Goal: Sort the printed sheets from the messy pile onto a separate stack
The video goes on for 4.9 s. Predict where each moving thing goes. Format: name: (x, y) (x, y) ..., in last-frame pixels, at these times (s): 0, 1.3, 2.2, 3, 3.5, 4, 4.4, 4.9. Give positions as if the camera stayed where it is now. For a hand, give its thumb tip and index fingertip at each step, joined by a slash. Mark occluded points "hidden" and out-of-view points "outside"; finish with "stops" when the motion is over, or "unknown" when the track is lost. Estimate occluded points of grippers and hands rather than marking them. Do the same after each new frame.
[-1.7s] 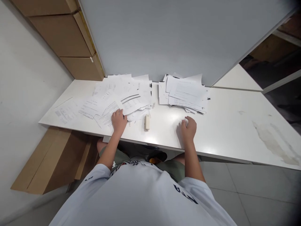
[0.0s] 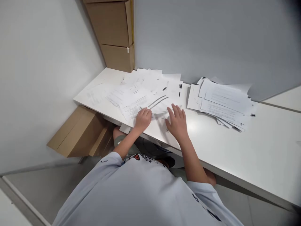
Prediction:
printed sheets with two dark stripes: (158, 105) (144, 119) (143, 125) (139, 129) (147, 124) (136, 124) (167, 145) (180, 144)
left hand: (150, 114)/(152, 113) (134, 140)/(138, 136) (131, 138)/(135, 143) (134, 138)/(136, 136) (133, 131)/(134, 127) (125, 128)/(123, 127) (150, 141)/(151, 137) (159, 135)/(157, 139)
right hand: (167, 118)/(166, 111) (146, 138)/(141, 129) (147, 143)/(142, 134) (150, 148)/(144, 140) (158, 117)/(160, 109) (155, 115)/(152, 115) (186, 149)/(183, 147) (197, 150)/(196, 148)

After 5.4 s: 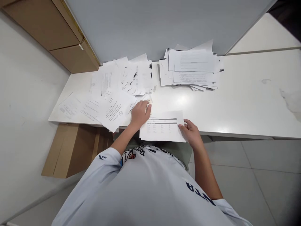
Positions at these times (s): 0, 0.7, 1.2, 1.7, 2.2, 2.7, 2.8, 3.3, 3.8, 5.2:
cream stapler: (149, 106) hidden hidden (150, 114) (150, 115) (150, 115) (152, 116) (157, 116) hidden (156, 112)
printed sheets with two dark stripes: (162, 126) (175, 94) (184, 73) stops
printed sheets with round stamp: (114, 110) (114, 110) (114, 110) (115, 114) (116, 115) (116, 114) (120, 113) (123, 115) (122, 119) (116, 123)
left hand: (150, 105)/(149, 105) (159, 109)/(157, 102) (155, 123)/(153, 111) (123, 135)/(122, 126) (114, 136)/(117, 127) (118, 135)/(122, 128) (120, 135)/(124, 129) (117, 134)/(123, 126) (111, 137)/(114, 129) (102, 131)/(104, 130)

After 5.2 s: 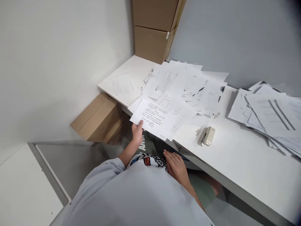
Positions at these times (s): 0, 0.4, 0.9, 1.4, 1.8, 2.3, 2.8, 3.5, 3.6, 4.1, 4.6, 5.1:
printed sheets with round stamp: (154, 117) (153, 129) (158, 129) (159, 130) (164, 129) (162, 127) (168, 124) (176, 119) (170, 121) (174, 126) (220, 166) (223, 163)
left hand: (143, 119)/(142, 118) (140, 130)/(139, 125) (135, 125)/(137, 122) (139, 126)/(139, 119) (138, 123)/(140, 119) (141, 122)/(143, 119) (150, 126)/(148, 121) (158, 115)/(154, 112) (157, 115)/(154, 114) (154, 119)/(153, 116) (194, 136)/(203, 138) (215, 137)/(222, 137)
right hand: (169, 160)/(162, 151) (173, 152)/(161, 143) (166, 141)/(165, 137) (171, 139)/(170, 136) (173, 141)/(176, 137) (172, 137)/(181, 128) (178, 132)/(189, 125) (197, 126)/(197, 121) (196, 124)/(198, 116) (197, 134)/(193, 133) (237, 176)/(234, 174) (240, 173)/(234, 170)

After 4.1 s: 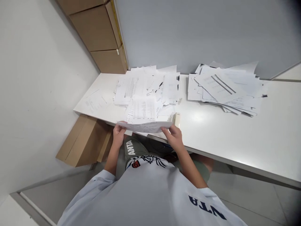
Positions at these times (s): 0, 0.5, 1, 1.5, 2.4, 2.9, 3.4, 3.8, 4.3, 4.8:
printed sheets with round stamp: (145, 127) (192, 147) (192, 144) (222, 100) (228, 83) stops
printed sheets with faint table: (143, 109) (143, 109) (143, 109) (143, 109) (143, 109) (145, 112) (153, 124) (157, 129) (153, 131) (154, 131)
left hand: (127, 127)/(126, 124) (163, 129)/(170, 129) (183, 123)/(188, 121) (182, 120)/(183, 117) (183, 121)/(184, 118) (146, 129)/(142, 120) (146, 144)/(152, 140) (143, 146)/(146, 142) (133, 135)/(133, 133) (141, 136)/(140, 134)
right hand: (162, 128)/(161, 127) (210, 151)/(209, 149) (210, 147)/(208, 146) (245, 102)/(246, 102) (225, 119)/(235, 114) (228, 122)/(230, 118) (162, 145)/(159, 147) (164, 141)/(163, 146) (156, 146)/(155, 145) (159, 144)/(157, 143)

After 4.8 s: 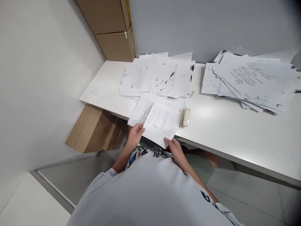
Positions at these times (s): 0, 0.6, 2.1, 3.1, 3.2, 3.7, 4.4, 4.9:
printed sheets with faint table: (161, 124) (165, 130) (298, 154) (271, 151) (248, 154) (203, 145) (209, 139) (221, 133)
left hand: (146, 128)/(145, 127) (148, 130)/(150, 131) (235, 144)/(235, 142) (221, 141)/(216, 139) (204, 145)/(201, 141) (175, 141)/(172, 128) (193, 112)/(194, 103) (194, 112)/(193, 101)
right hand: (164, 137)/(162, 136) (176, 133)/(177, 126) (286, 163)/outside (274, 155)/(278, 153) (258, 159)/(258, 156) (223, 153)/(223, 151) (229, 149)/(229, 147) (244, 137)/(238, 135)

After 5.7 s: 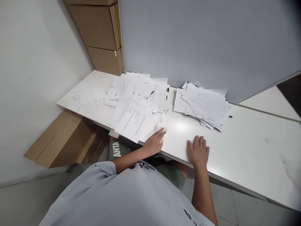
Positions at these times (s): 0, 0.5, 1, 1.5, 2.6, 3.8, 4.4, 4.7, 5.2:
cream stapler: (163, 130) (166, 136) (160, 139) (156, 141) (156, 142) (160, 141) (169, 135) stops
printed sheet with questionnaire text: (132, 121) (132, 121) (132, 121) (132, 121) (132, 121) (132, 121) (132, 123) (137, 126) (148, 133)
left hand: (162, 141)/(166, 132) (162, 142)/(167, 134) (156, 142)/(159, 134) (154, 144)/(158, 137) (152, 144)/(157, 139) (156, 154)/(159, 142) (135, 147)/(135, 135) (134, 146)/(139, 142) (146, 155)/(151, 151)
right hand: (188, 141)/(197, 135) (160, 152)/(167, 140) (163, 144)/(162, 136) (158, 143)/(155, 141) (159, 144)/(156, 142) (161, 147)/(160, 137) (167, 140)/(168, 131) (152, 157)/(150, 153) (158, 148)/(151, 147)

